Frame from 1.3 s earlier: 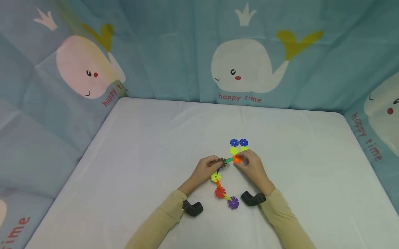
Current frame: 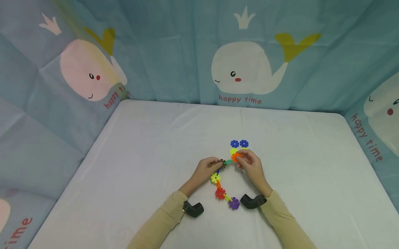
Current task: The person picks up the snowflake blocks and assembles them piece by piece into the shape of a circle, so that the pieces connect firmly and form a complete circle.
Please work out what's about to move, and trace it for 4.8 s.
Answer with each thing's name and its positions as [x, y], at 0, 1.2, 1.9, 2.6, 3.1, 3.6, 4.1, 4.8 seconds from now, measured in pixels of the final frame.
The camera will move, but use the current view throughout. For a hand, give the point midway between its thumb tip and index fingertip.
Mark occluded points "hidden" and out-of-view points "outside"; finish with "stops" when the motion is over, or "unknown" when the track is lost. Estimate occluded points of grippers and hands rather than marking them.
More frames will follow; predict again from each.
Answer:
multicolored snowflake block chain: [219, 186] [219, 185] [216, 190] [216, 190] [216, 190] [215, 193] stops
orange snowflake block: [236, 158] [232, 159] [227, 164] [228, 164] [228, 165] [227, 168] stops
orange snowflake block: hidden hidden [249, 159] [248, 162] [236, 164] [235, 166] [234, 169] [233, 169]
right hand: [234, 156] [229, 160] [245, 160] [241, 164] [233, 166] [232, 168] [232, 171] [230, 174]

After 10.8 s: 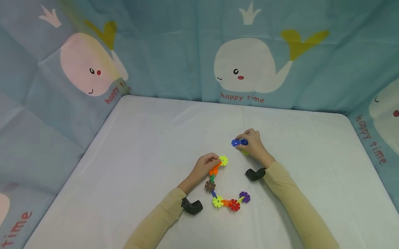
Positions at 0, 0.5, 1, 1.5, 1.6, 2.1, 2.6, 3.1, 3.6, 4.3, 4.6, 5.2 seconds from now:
multicolored snowflake block chain: [215, 196] [215, 196] [213, 198] [216, 192] [214, 193] [219, 195] [218, 196] [218, 196] [216, 192] [215, 192] [216, 195] [223, 209]
orange snowflake block: [213, 171] [213, 171] [213, 173] [211, 168] [211, 168] [213, 171] [214, 174] [215, 176] [214, 173] [214, 175] [215, 178] [216, 195]
orange snowflake block: [218, 165] [218, 165] [218, 168] [215, 163] [215, 163] [217, 165] [218, 168] [219, 170] [217, 167] [217, 168] [218, 171] [217, 186]
yellow snowflake block: [223, 160] [223, 160] [223, 162] [219, 157] [219, 158] [221, 160] [223, 163] [224, 164] [222, 161] [222, 162] [223, 164] [218, 178]
yellow snowflake block: [245, 151] [245, 151] [245, 151] [246, 150] [246, 150] [242, 157] [236, 160] [238, 161] [234, 156] [235, 158] [235, 159] [228, 167]
blue snowflake block: [236, 142] [230, 159] [229, 162] [226, 155] [227, 156] [229, 157] [229, 161] [231, 162] [228, 158] [228, 160] [228, 162] [222, 173]
blue snowflake block: [244, 142] [244, 142] [244, 142] [244, 142] [244, 142] [244, 142] [244, 142] [244, 142] [242, 153] [242, 158] [242, 160] [235, 164]
right hand: [234, 143] [229, 161] [227, 164] [244, 151] [243, 152] [239, 155] [233, 159] [241, 146] [241, 154] [238, 162] [240, 164] [231, 168]

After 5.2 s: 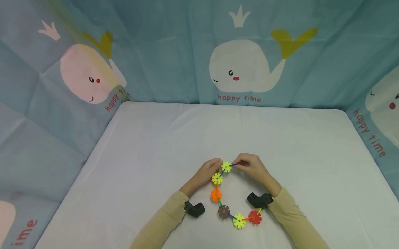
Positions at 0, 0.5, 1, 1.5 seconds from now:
multicolored snowflake block chain: [223, 209] [224, 201] [231, 197] [232, 193]
yellow snowflake block: [226, 167] [219, 160] [223, 165] [222, 167]
blue snowflake block: [221, 173] [216, 166] [218, 171] [217, 173]
blue snowflake block: [234, 164] [224, 156] [229, 163] [230, 166]
left hand: [220, 168] [213, 161] [217, 166] [217, 168]
right hand: [230, 168] [258, 190] [242, 167] [234, 165]

